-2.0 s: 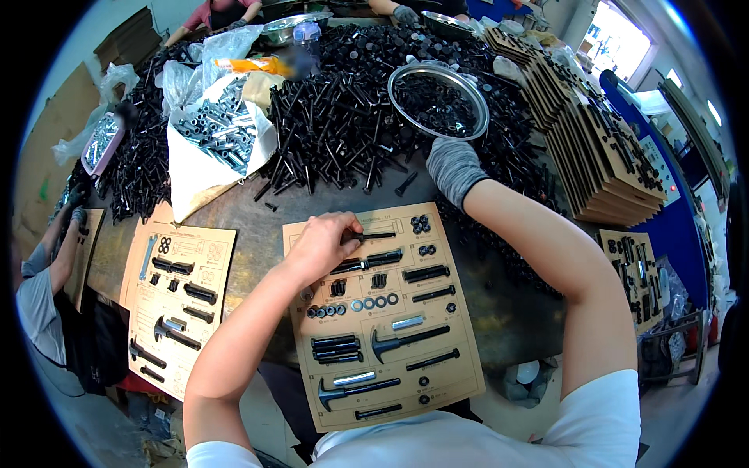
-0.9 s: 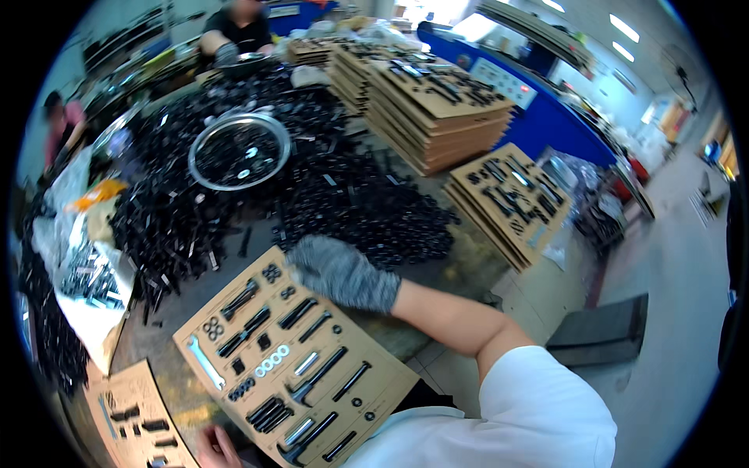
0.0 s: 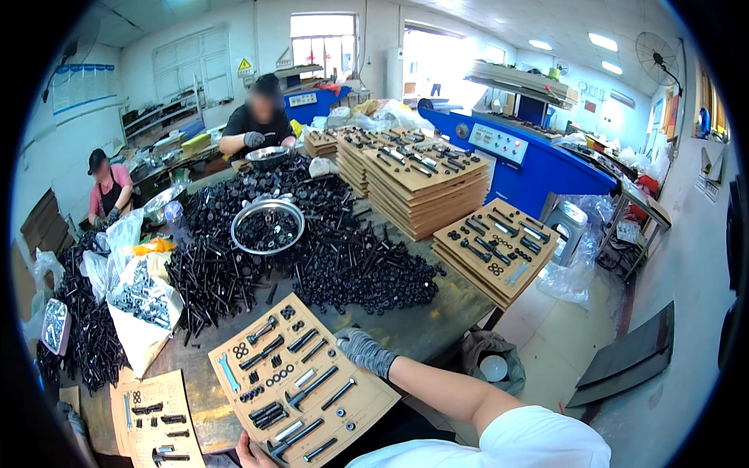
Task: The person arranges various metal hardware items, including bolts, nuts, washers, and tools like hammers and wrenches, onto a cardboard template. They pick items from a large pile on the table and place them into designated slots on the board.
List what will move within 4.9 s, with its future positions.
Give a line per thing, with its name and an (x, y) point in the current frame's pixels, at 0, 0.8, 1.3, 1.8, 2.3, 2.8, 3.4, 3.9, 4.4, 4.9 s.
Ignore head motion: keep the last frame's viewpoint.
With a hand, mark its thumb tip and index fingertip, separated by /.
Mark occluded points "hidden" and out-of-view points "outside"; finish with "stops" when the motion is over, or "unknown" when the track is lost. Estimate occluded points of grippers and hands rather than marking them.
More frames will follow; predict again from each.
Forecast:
cardboard hardware template: (302, 384) (385, 323) (490, 248) (505, 241) (498, 246) (509, 246) stops
cardboard hardware template: (156, 424) (156, 424) (156, 424) (156, 424) (156, 424) (156, 424) (171, 459) (176, 457) (227, 441) (287, 400)
left hand: (253, 445)/(246, 435) (292, 339)/(299, 327) (438, 220)/(442, 216) (465, 202)/(468, 203) (456, 205)/(458, 206) (238, 313)/(236, 301) (123, 443)/(121, 446) (122, 442)/(129, 449) (162, 449)/(169, 456) (215, 426)/(222, 430)
right hand: (335, 344)/(335, 340) (459, 307)/(454, 303) (551, 249)/(545, 248) (550, 246)/(548, 245) (542, 252)/(541, 253) (493, 264)/(496, 254) (214, 449)/(202, 432) (202, 459)/(194, 444) (263, 420)/(253, 410) (325, 362)/(318, 353)

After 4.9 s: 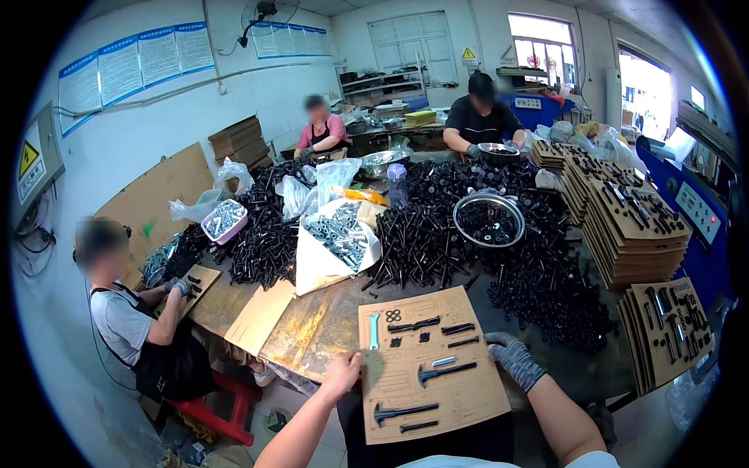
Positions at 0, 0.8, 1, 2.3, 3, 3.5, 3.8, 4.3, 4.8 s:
cardboard hardware template: (427, 363) (447, 353) stops
silver metal sleeve: hidden hidden hidden (362, 242) (432, 380) stops
left hand: (359, 350)/(359, 357) (383, 335)/(381, 335) (395, 309)/(391, 303) (364, 251)/(356, 245) (423, 375)/(424, 368) (412, 395)/(407, 382) (407, 387)/(399, 373) (490, 331)/(492, 321) (538, 332)/(542, 323)
right hand: (488, 346)/(486, 337) (508, 291)/(503, 285) (495, 267)/(493, 266) (486, 364)/(486, 356) (486, 370)/(486, 362) (456, 386)/(457, 377) (479, 360)/(477, 352) (536, 329)/(539, 320) (547, 343)/(555, 323)

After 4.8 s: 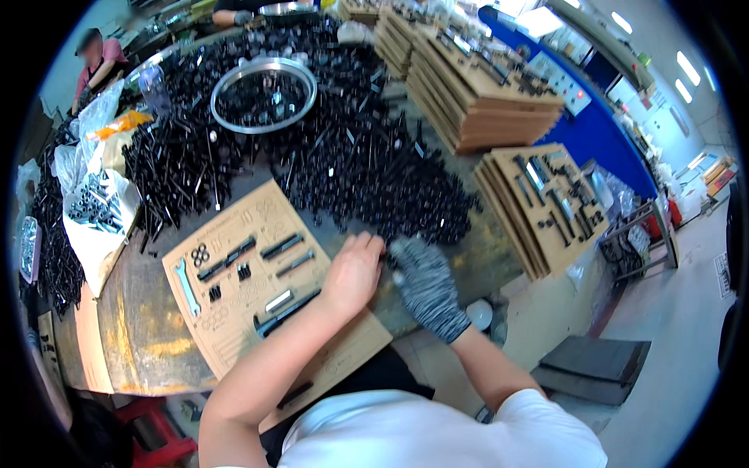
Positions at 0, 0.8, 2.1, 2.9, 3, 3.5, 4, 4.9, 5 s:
row of four black nuts: hidden hidden (406, 285) (412, 289) (412, 289) (189, 316) (213, 326) stops
cluster of four small black nuts: hidden hidden hidden hidden hidden hidden (425, 289) (263, 216) (265, 214)
left hand: (376, 264)/(377, 251) (388, 280)/(397, 258) (406, 293)/(408, 277) (411, 295)/(415, 284) (410, 293)/(415, 283) (201, 322)/(196, 310) (210, 339)/(205, 326) (198, 348)/(186, 328) (199, 347)/(187, 328)
right hand: (395, 272)/(398, 242) (420, 280)/(426, 262) (421, 276)/(423, 265) (441, 269)/(438, 251) (444, 262)/(437, 250) (415, 297)/(413, 283) (413, 305)/(406, 290) (252, 234)/(235, 223) (254, 235)/(234, 218)

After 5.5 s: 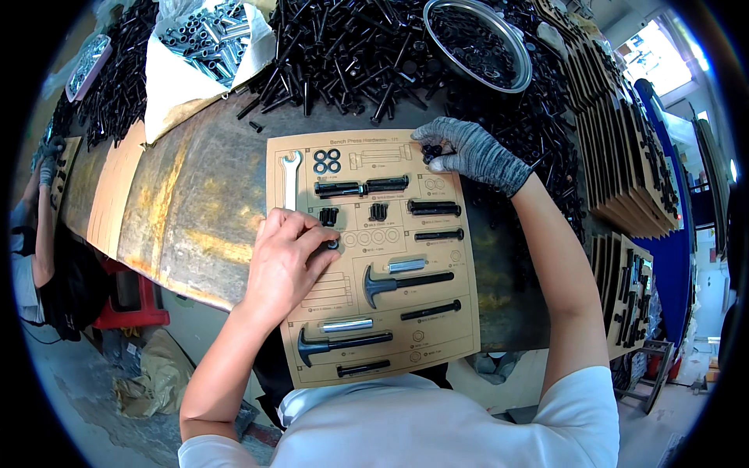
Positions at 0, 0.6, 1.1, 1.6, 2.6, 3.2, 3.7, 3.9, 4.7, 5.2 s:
pair of small black nuts: hidden hidden hidden hidden (540, 278) (508, 272) (438, 184) stops
pair of large black nuts: hidden hidden hidden (531, 268) (513, 261) (298, 278) (309, 291) (328, 306) (422, 352) (421, 347)
left hand: (330, 258)/(331, 235) (291, 182)/(278, 160) (300, 173)/(286, 157) (536, 281)/(548, 271) (529, 277)/(533, 265) (309, 302)/(304, 283) (318, 310)/(312, 287) (337, 324)/(334, 302) (430, 384)/(433, 372) (429, 383)/(425, 371)
right hand: (432, 169)/(417, 135) (527, 238)/(529, 221) (563, 307)/(568, 296) (543, 289)/(550, 283) (546, 293)/(553, 282) (509, 279)/(514, 266) (442, 191)/(436, 174) (449, 195)/(442, 174) (486, 302)/(486, 282) (433, 362)/(435, 341)

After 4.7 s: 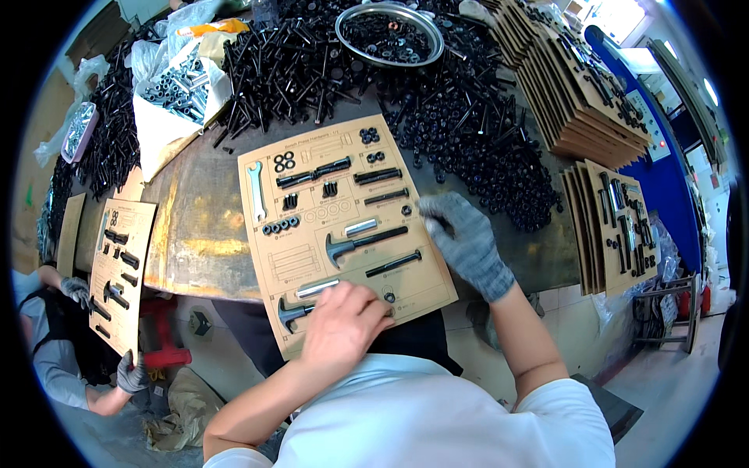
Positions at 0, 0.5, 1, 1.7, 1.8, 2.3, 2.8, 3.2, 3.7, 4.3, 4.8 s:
bunch of four black washers: hidden hidden hidden (407, 38) (411, 36) (279, 151) (322, 210) (337, 220) stops
left hand: (389, 324)/(387, 309) (392, 327)/(381, 312) (212, 236)/(212, 234) (214, 234)/(216, 232) (215, 236)/(217, 234) (257, 149)/(254, 133) (294, 214)/(289, 213) (303, 211)/(298, 212) (304, 229)/(309, 215) (288, 232)/(293, 220) (267, 215)/(272, 202)
right hand: (422, 234)/(416, 215) (391, 304)/(388, 284) (397, 40)/(395, 34) (399, 29)/(401, 21) (403, 25)/(406, 19) (259, 135)/(260, 122) (323, 188)/(332, 182) (336, 209)/(343, 201) (341, 216)/(336, 208) (348, 215)/(346, 205) (364, 73)/(369, 64)

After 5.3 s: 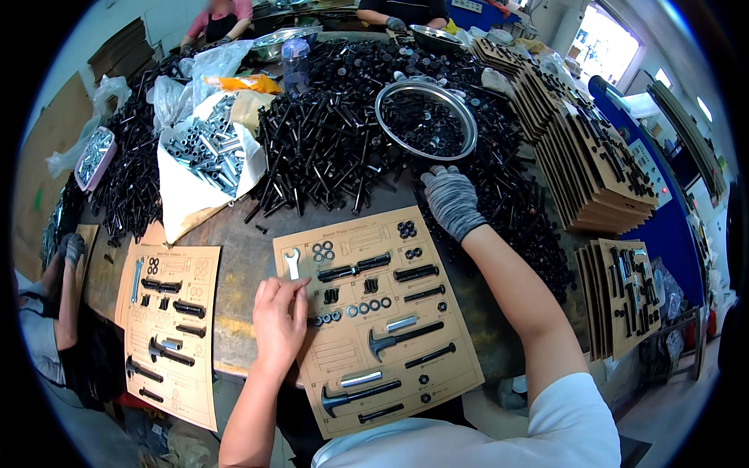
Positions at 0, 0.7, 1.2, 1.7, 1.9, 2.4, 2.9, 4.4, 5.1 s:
black hex bolt: hidden hidden (427, 184) (363, 245) (361, 243) (368, 241) stops
black hex bolt: hidden (511, 207) (502, 217) (372, 229) (367, 237) stops
bunch of long black bolts: hidden hidden hidden hidden hidden hidden (374, 161) (310, 369) (321, 369)
left hand: (301, 291)/(305, 282) (441, 195)/(444, 178) (440, 187)/(436, 173) (353, 257)/(345, 243) (345, 255)/(336, 243) (355, 208)/(340, 199) (334, 186)/(330, 182) (301, 391)/(285, 365) (316, 385)/(304, 361)
right hand: (429, 186)/(425, 179) (518, 214)/(525, 202) (517, 233)/(528, 218) (389, 228)/(390, 212) (384, 237)/(381, 222) (367, 192)/(376, 185) (381, 168)/(372, 165) (310, 384)/(318, 361) (344, 382)/(340, 352)

